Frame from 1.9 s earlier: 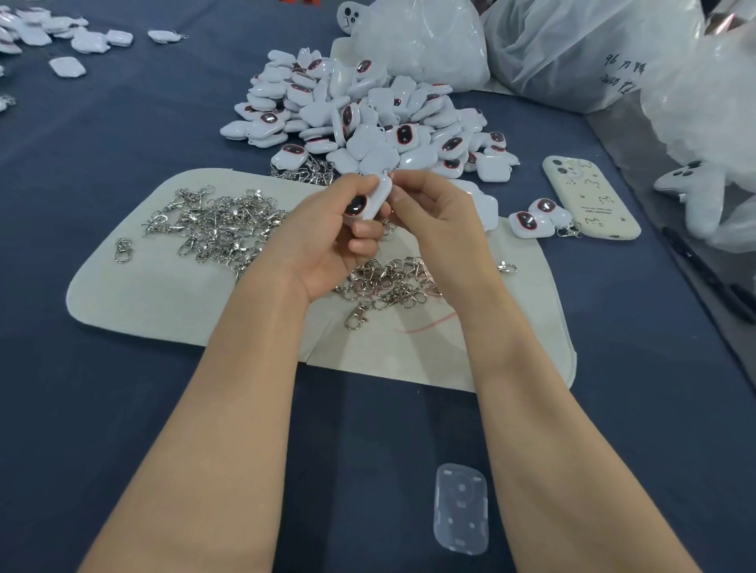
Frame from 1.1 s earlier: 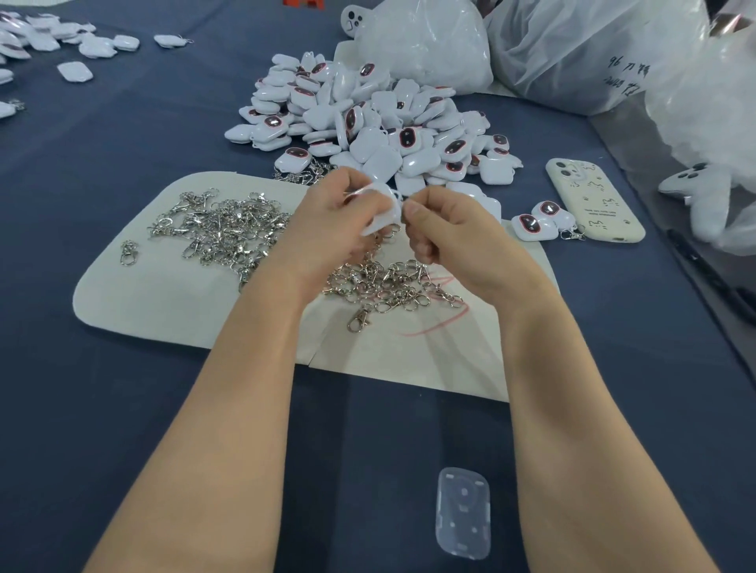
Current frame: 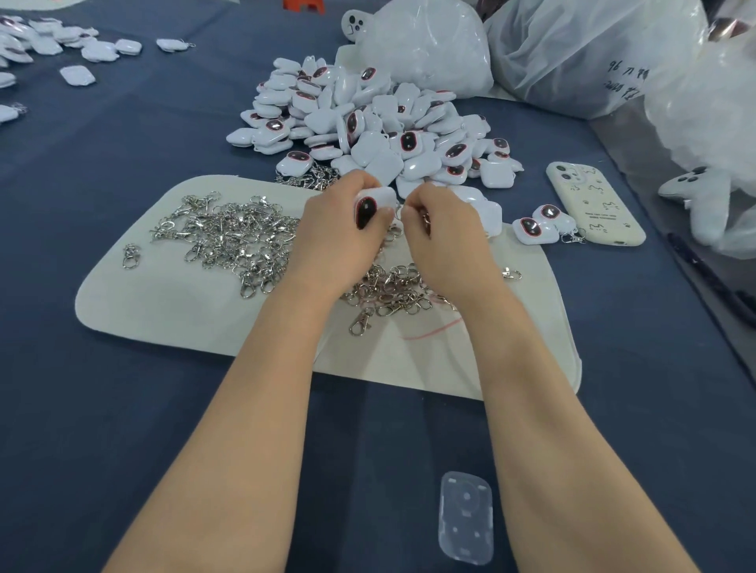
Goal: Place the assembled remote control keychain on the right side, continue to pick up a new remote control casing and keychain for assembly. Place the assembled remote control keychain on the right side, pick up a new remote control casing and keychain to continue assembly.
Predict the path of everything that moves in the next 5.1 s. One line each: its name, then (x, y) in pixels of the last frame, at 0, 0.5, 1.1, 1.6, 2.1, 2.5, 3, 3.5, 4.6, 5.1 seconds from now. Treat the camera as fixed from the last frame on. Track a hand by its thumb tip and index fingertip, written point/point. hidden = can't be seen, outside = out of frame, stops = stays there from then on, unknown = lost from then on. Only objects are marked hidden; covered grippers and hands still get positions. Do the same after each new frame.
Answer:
white remote casing with dark red button panel: (374, 206) (365, 199) (368, 207) (368, 200) (390, 200) (372, 206) (362, 195) (362, 195) (385, 219) (499, 211)
left hand: (389, 205)/(382, 189) (375, 186)/(377, 189) (372, 193)/(376, 201) (378, 190)/(377, 191) (394, 198)/(395, 181) (375, 187)/(378, 197) (375, 186)/(375, 186) (373, 183)/(373, 180) (379, 199)/(383, 197) (356, 179)/(361, 179)
right hand: (408, 202)/(403, 213) (395, 198)/(393, 198) (395, 195)/(392, 211) (388, 198)/(394, 204) (398, 211)/(403, 228) (393, 190)/(394, 201) (390, 199)/(395, 214) (397, 195)/(392, 200) (403, 200)/(392, 199) (502, 203)/(540, 169)

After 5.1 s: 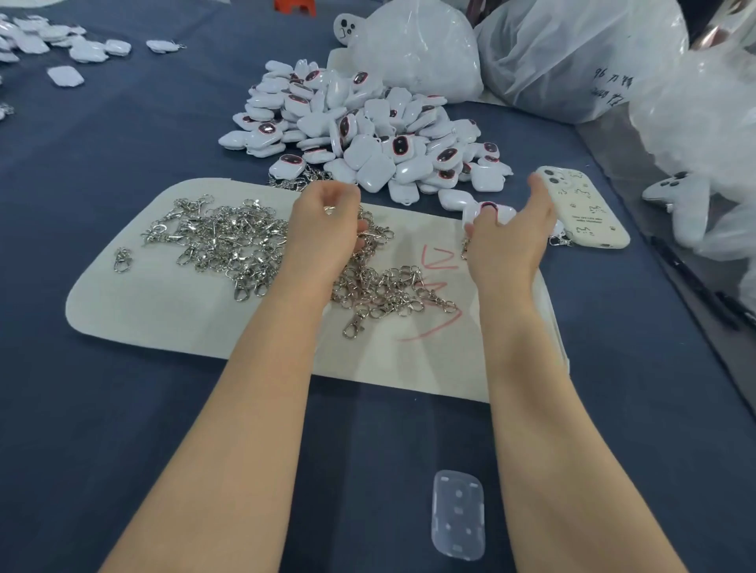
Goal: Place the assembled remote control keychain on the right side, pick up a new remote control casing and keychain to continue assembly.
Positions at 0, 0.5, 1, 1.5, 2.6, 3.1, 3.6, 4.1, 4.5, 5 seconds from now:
white remote casing with dark red button panel: (489, 215) (493, 225) (498, 235) (502, 244) (495, 246) stops
white remote casing with dark red button panel: (456, 200) (456, 200) (456, 200) (456, 200) hidden (444, 196) (430, 188) (336, 185) (313, 191) (341, 203)
left hand: (350, 183)/(354, 183) (362, 189)/(368, 189) (358, 188)/(366, 188) (348, 188)/(355, 186) (361, 196)/(371, 197) (344, 191)/(353, 185) (370, 197)/(377, 197) (338, 170)/(333, 180) (311, 172)/(308, 174) (401, 205)/(396, 203)
right hand: (493, 207)/(528, 174) (436, 233)/(460, 207) (445, 237)/(453, 226) (427, 227)/(439, 216) (423, 206)/(441, 185) (421, 213)/(422, 196) (445, 193)/(452, 180) (359, 220)/(379, 212) (356, 251)/(362, 250) (396, 193)/(399, 194)

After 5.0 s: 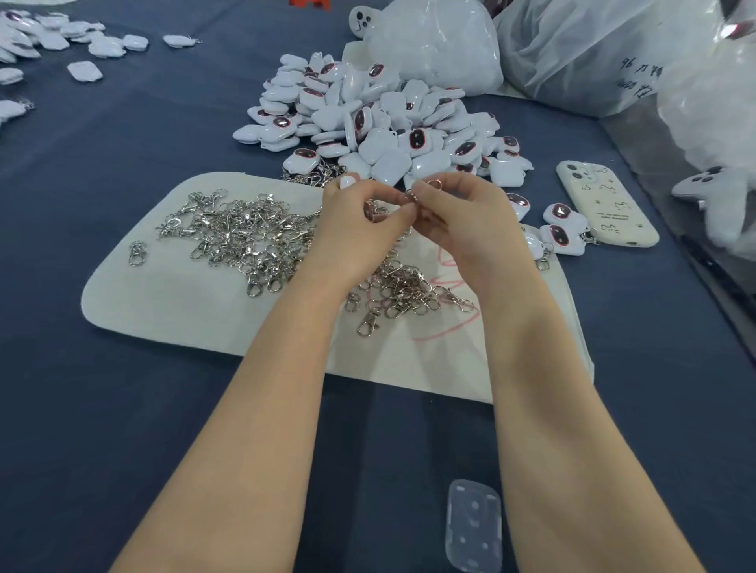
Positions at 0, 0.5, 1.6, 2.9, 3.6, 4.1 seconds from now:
white remote casing with dark red button panel: (358, 196) (364, 205) (364, 207) (361, 209) (357, 212) (367, 213)
silver metal keychain clasp: (423, 191) (431, 189) (399, 200) (397, 201) (394, 208) (399, 220)
left hand: (418, 200)/(413, 197) (412, 196)/(409, 209) (394, 196)/(403, 203) (390, 199)/(399, 202) (385, 208)/(396, 207) (391, 202)/(398, 208)
right hand: (413, 187)/(417, 188) (415, 196)/(430, 185) (404, 205)/(401, 198) (399, 205)/(404, 198) (394, 209)/(397, 207) (406, 205)/(405, 204)

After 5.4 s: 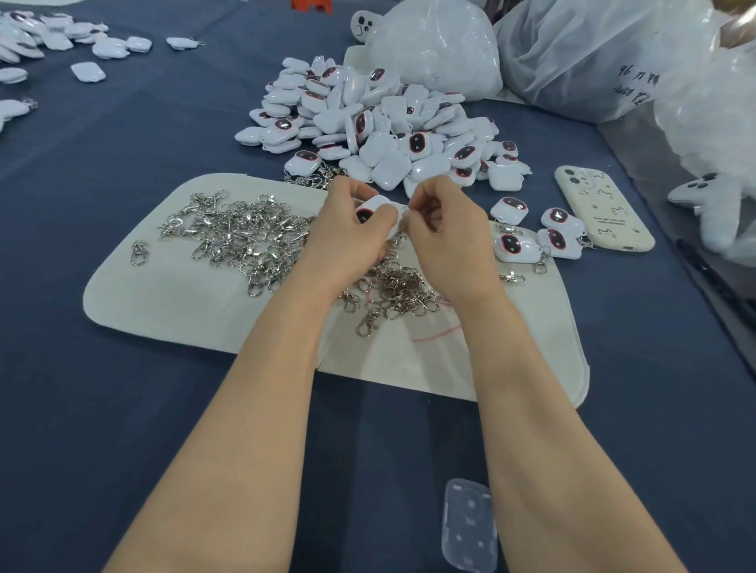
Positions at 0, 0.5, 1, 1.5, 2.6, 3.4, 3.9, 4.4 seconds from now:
white remote casing with dark red button panel: (377, 214) (379, 217) (375, 219) (377, 220) (381, 219) (378, 210) (373, 195) (371, 202)
silver metal keychain clasp: (404, 225) (403, 230) (405, 232) (406, 238) (402, 208) (404, 211) hidden hidden
left hand: (388, 209)/(379, 199) (388, 212)/(381, 201) (389, 218)/(378, 206) (389, 220)/(381, 203) (375, 214)/(372, 205) (386, 204)/(387, 193) (370, 187)/(373, 179) (372, 193)/(370, 187)
right hand: (411, 215)/(410, 207) (411, 218)/(407, 212) (415, 214)/(409, 210) (412, 218)/(408, 214) (405, 216)/(397, 198) (410, 211)/(409, 217) (394, 200)/(393, 194) (403, 202)/(392, 204)

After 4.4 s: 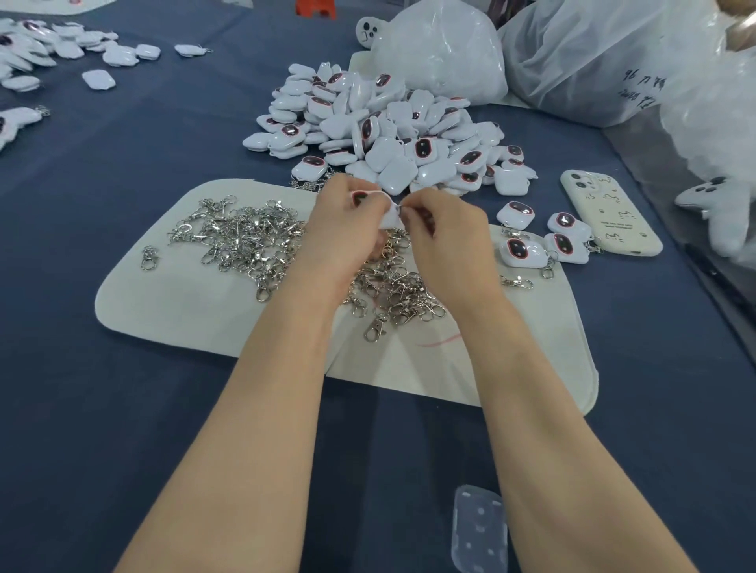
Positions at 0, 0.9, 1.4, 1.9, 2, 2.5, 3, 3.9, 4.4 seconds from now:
white remote casing with dark red button panel: (378, 208) (376, 208) (387, 208) (396, 204) (388, 201) (373, 212) (378, 205) (377, 212) (537, 204)
silver metal keychain clasp: hidden (423, 227) (427, 226) (430, 225) (433, 222) (426, 216) (424, 210) (407, 212) hidden
left hand: (379, 199)/(378, 193) (384, 204)/(386, 199) (386, 198)/(390, 201) (410, 199)/(416, 184) (403, 198)/(405, 185) (379, 198)/(375, 199) (377, 195)/(377, 199) (376, 200)/(369, 198) (366, 192)/(373, 187)
right hand: (410, 207)/(398, 209) (409, 220)/(400, 221) (404, 209)/(402, 205) (412, 219)/(407, 222) (414, 215)/(413, 218) (407, 214)/(400, 202) (410, 204)/(404, 204) (423, 205)/(411, 201) (519, 195)/(542, 189)

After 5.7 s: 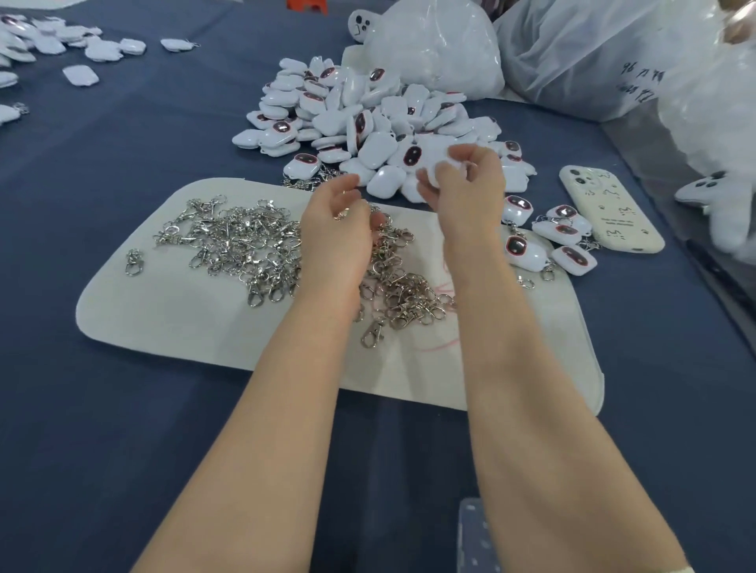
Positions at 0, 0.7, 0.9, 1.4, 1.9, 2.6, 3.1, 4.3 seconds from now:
white remote casing with dark red button panel: (443, 169) (367, 202) (367, 203) (366, 201) (357, 199) (364, 202) stops
silver metal keychain clasp: hidden hidden (412, 221) (403, 195) (398, 201) (395, 207) stops
left hand: (359, 204)/(360, 175) (363, 200)/(367, 192) (365, 205)/(361, 191) (395, 206)/(388, 195) (390, 203)/(374, 189) (393, 205)/(378, 186) (388, 199)/(372, 183) (387, 201)/(373, 185)
right hand: (440, 166)/(444, 151) (387, 242)/(396, 235) (416, 209)/(419, 208) (413, 192)/(408, 186) (401, 208)/(400, 197) (399, 209)/(407, 206) (408, 200)/(406, 195) (397, 208)/(401, 204)

